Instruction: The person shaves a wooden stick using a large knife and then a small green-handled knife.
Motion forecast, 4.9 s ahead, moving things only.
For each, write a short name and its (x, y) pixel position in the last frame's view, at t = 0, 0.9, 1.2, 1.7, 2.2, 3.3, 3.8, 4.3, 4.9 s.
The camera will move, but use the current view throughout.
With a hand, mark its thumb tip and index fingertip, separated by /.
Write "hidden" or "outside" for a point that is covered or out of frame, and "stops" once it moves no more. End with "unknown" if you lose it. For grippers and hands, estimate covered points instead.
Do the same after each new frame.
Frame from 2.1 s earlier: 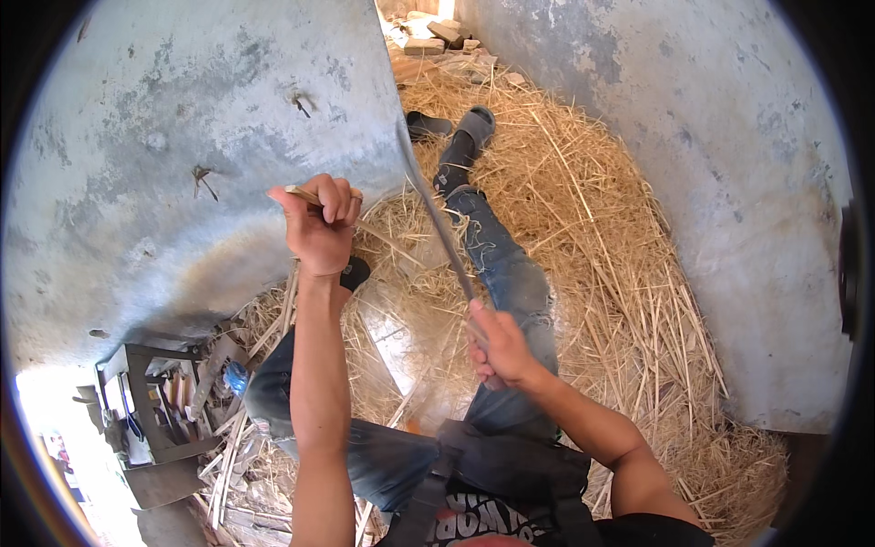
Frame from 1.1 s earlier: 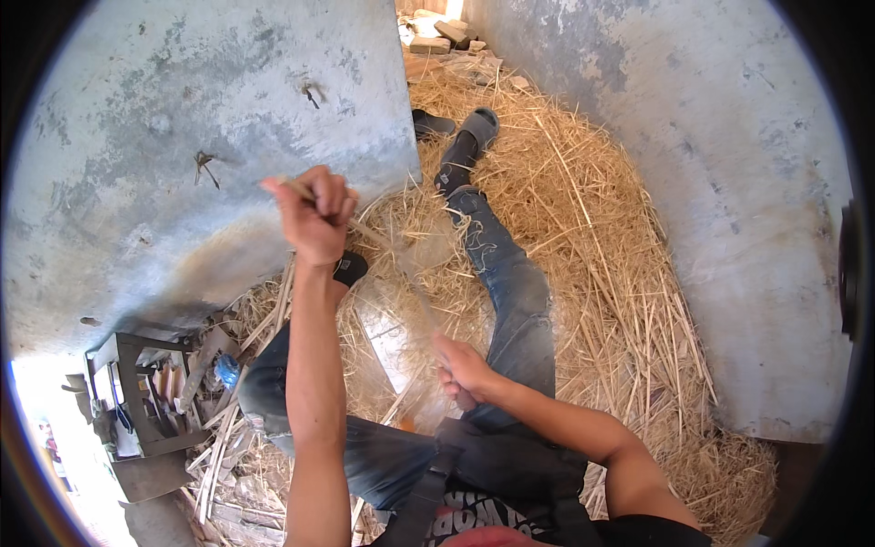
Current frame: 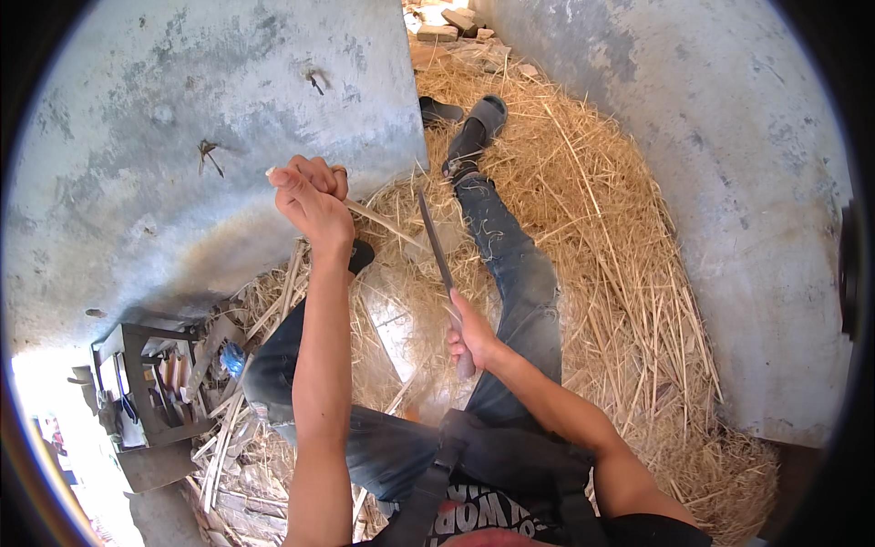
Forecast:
thin wooden stick: (362, 211) (355, 217) (283, 153) (305, 142) (354, 222) (326, 105) (335, 106) (318, 114) (319, 114)
large machete knife: (442, 267) (442, 284) (386, 231) (414, 244) (449, 296) (445, 258) (443, 271) (594, 144) (572, 134)
left hand: (266, 174)/(311, 193) (271, 162)/(308, 176) (287, 140)/(319, 158) (311, 133)/(347, 152) (256, 178)/(301, 180) (330, 109)/(357, 133) (341, 107)/(364, 129) (326, 110)/(351, 134) (331, 110)/(356, 135)
right hand: (454, 292)/(452, 326) (451, 292)/(447, 324) (409, 277)/(422, 309) (430, 281)/(438, 315) (453, 313)/(451, 336) (451, 281)/(451, 314) (446, 298)/(443, 320) (512, 254)/(472, 271) (508, 265)/(473, 272)

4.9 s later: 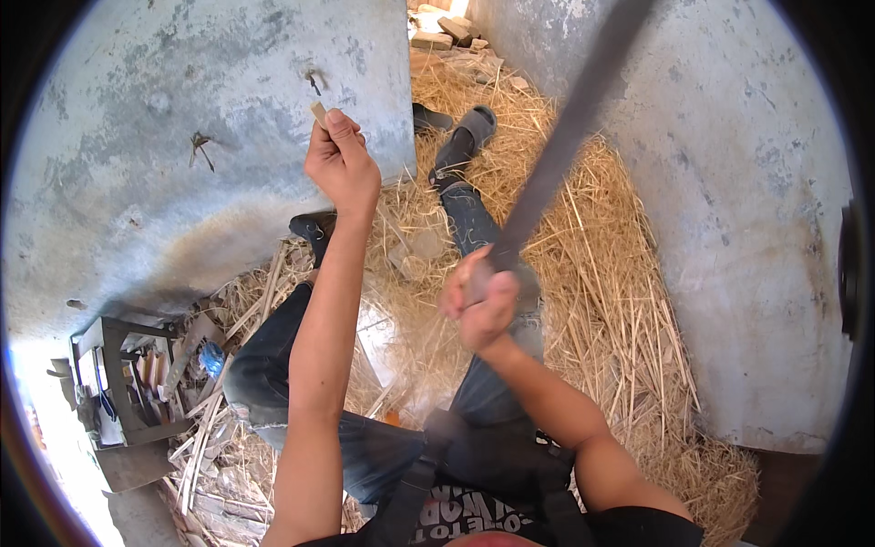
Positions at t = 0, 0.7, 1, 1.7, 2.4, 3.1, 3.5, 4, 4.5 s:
thin wooden stick: (320, 115) (323, 221) (348, 211) (351, 120) (304, 134) (346, 121) (317, 129) (335, 139) (328, 163)
large machete knife: (563, 150) (448, 300) (429, 292) (458, 221) (541, 173) (521, 182) (487, 176) (454, 293) (426, 305)
left hand: (333, 112)/(355, 138) (218, 188)/(268, 208) (256, 153)/(309, 187) (340, 113)/(363, 162) (295, 133)/(325, 173) (342, 121)/(368, 163) (307, 130)/(339, 173) (314, 145)/(353, 186) (285, 141)/(330, 180)
right hand: (497, 273)/(461, 279) (455, 322)/(447, 340) (441, 320)/(440, 342) (480, 266)/(468, 301) (530, 238)/(494, 264) (493, 286)/(467, 299) (495, 235)/(469, 263) (464, 309)/(458, 335) (432, 328)/(431, 348)

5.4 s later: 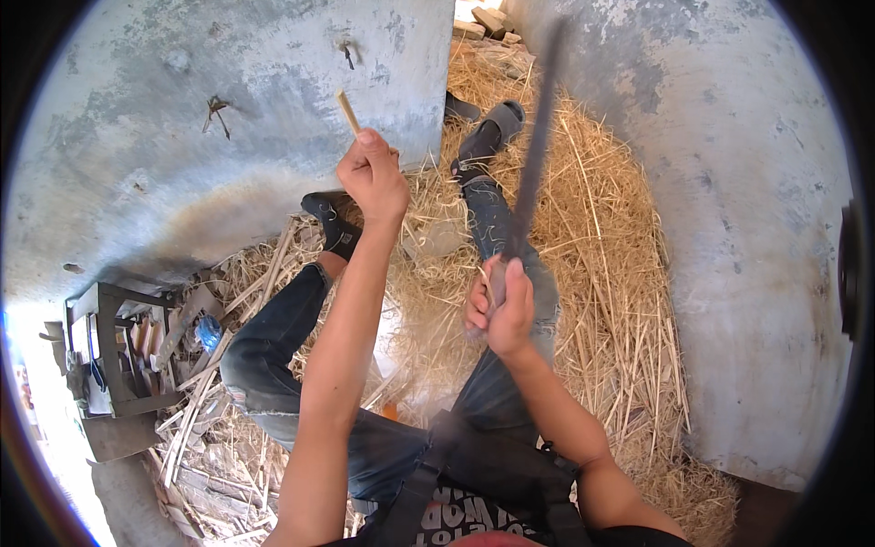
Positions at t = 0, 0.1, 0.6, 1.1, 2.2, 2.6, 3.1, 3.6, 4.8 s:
thin wooden stick: (355, 126) (367, 115) (386, 148) (375, 152) (351, 224) (366, 212) (373, 116) (363, 112) (351, 200)
large machete knife: (530, 178) (549, 209) (463, 249) (450, 318) (448, 307) (448, 309) (472, 232) (444, 282) (458, 318)
left hand: (361, 129)/(379, 163) (370, 118)/(391, 158) (396, 131)/(403, 172) (381, 133)/(391, 177) (298, 177)/(325, 208) (316, 167)/(351, 192) (369, 120)/(390, 154) (372, 113)/(388, 150) (318, 154)/(346, 176)
right hand: (519, 256)/(486, 281) (495, 294)/(470, 305) (474, 281)/(458, 308) (453, 333)/(441, 351) (444, 317)/(438, 335) (446, 318)/(443, 344) (481, 253)/(465, 285) (462, 298)/(449, 328) (458, 331)/(451, 356)

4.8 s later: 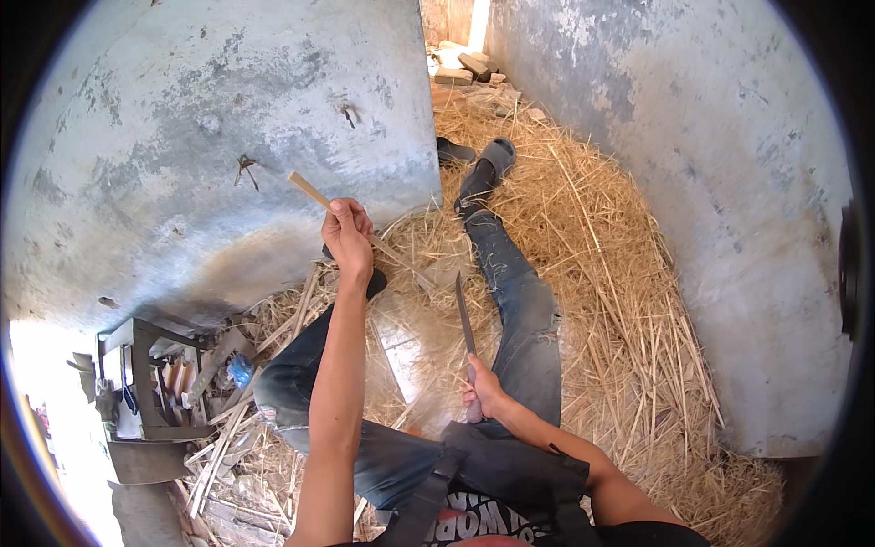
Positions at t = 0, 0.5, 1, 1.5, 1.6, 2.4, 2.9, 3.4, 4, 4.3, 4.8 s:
thin wooden stick: (364, 234) (368, 175) (345, 168) (342, 264) (322, 290) (416, 350) (428, 309) (428, 256) (398, 279) (454, 274) (462, 290)
large machete knife: (468, 335) (607, 178) (479, 301) (606, 353) (606, 382) (602, 411) stops
small green-handled knife: hidden hidden hidden hidden hidden hidden hidden hidden (545, 452) (545, 452) (559, 441)
left hand: (334, 198)/(358, 215) (374, 172)/(389, 200) (351, 169)/(368, 196) (319, 255)/(331, 252) (312, 283)/(321, 278) (369, 421)/(371, 410) (376, 441)/(377, 419) (389, 382)/(392, 363) (385, 370)/(389, 354) (419, 374)/(423, 359) (417, 392)/(421, 375)
right hand: (472, 351)/(468, 375) (593, 237)/(535, 246) (490, 330)/(483, 354) (592, 351)/(593, 362) (595, 381)/(594, 389) (505, 279)/(495, 273) (484, 260)/(478, 246) (577, 267)/(566, 268) (554, 456)/(577, 445) (548, 460)/(572, 451) (524, 461)/(538, 449)

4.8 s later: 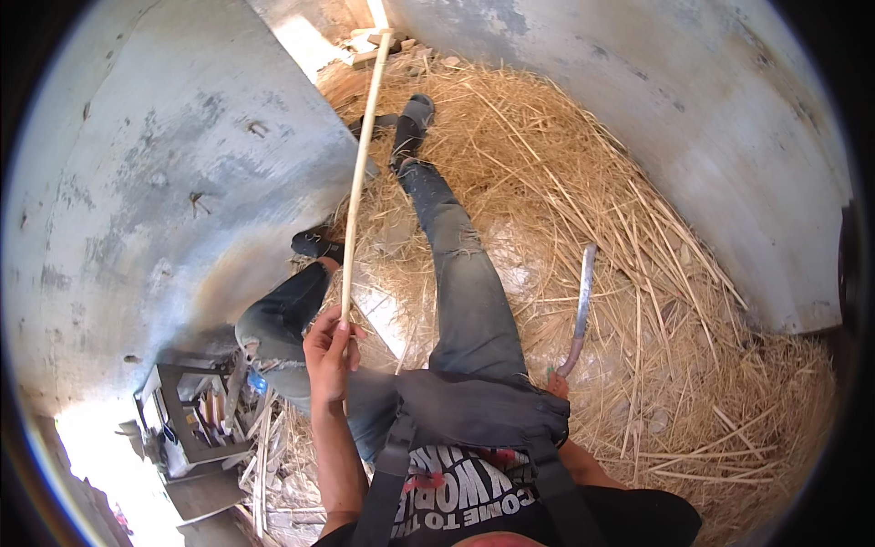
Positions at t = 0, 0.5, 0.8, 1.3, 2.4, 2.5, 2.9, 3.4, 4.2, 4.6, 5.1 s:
thin wooden stick: (351, 226) (361, 212) (337, 211) (262, 231) (234, 131) (243, 119) (336, 145) (333, 150) (367, 131) (358, 145) (382, 126)
small green-handled knife: (556, 359) (565, 342) (571, 331) (562, 220) (314, 180) (349, 164) (421, 157) (387, 104) (388, 136) (383, 130) (378, 122)
left hand: (340, 325)/(345, 311) (349, 315)/(356, 302) (338, 316)/(346, 301) (295, 324)/(305, 304) (255, 172)/(272, 162) (265, 159)/(282, 150) (329, 167)/(341, 159) (330, 176)/(348, 165) (360, 172)/(377, 166) (347, 202)/(376, 201) (370, 186)/(400, 185)
right hand: (532, 391)/(544, 375) (560, 381)/(562, 373) (572, 344)/(581, 336) (564, 229)/(571, 209) (338, 190)/(322, 170) (376, 181)/(356, 163) (444, 168)/(437, 157) (398, 121)/(396, 113) (394, 142)/(420, 141) (516, 75)/(536, 108) (371, 137)/(381, 142)

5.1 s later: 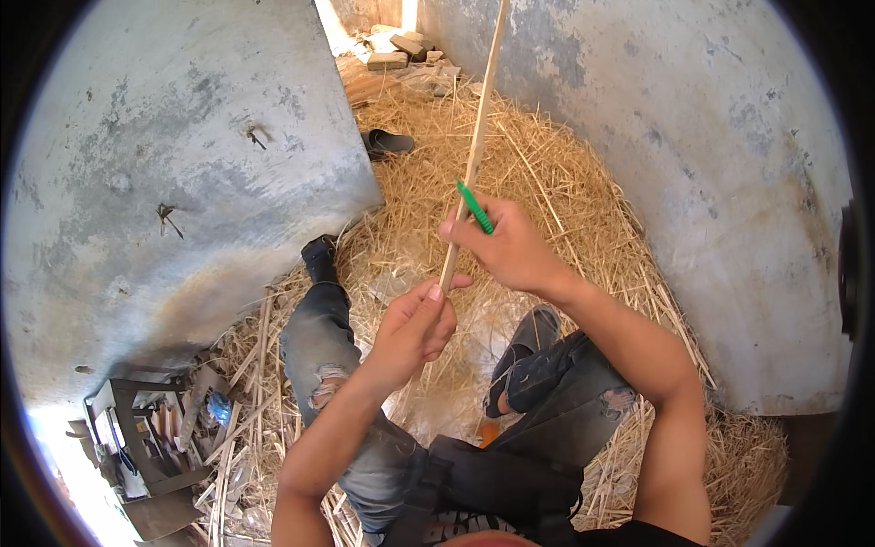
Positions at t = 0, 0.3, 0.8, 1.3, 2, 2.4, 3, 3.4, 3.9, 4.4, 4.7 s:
thin wooden stick: (465, 202) (496, 212) (477, 197) (481, 189) (519, 224) (531, 220) (470, 219) (459, 242) (487, 234) (521, 252) (497, 237)
small green-handled knife: (476, 209) (533, 171) (460, 281) (557, 189) (575, 177) (586, 169) (487, 255) (491, 248) (546, 187) (554, 192) (560, 196)
left hand: (440, 288)/(468, 284) (441, 312)/(460, 307) (432, 301)/(441, 294) (415, 313)/(423, 303) (426, 335)/(427, 319) (438, 334)/(439, 313) (445, 311)/(457, 285) (437, 321)/(446, 297) (442, 337)/(443, 307) (446, 353)/(448, 319) (446, 340)/(445, 308)
right hand: (450, 218)/(457, 222) (504, 177)/(501, 198) (451, 290)/(475, 290) (552, 197)/(566, 231) (603, 160)/(605, 196) (566, 162)/(550, 178) (472, 265)/(485, 267) (473, 262)/(493, 266) (536, 199)/(534, 204) (608, 153)/(596, 181) (544, 194)/(525, 212)

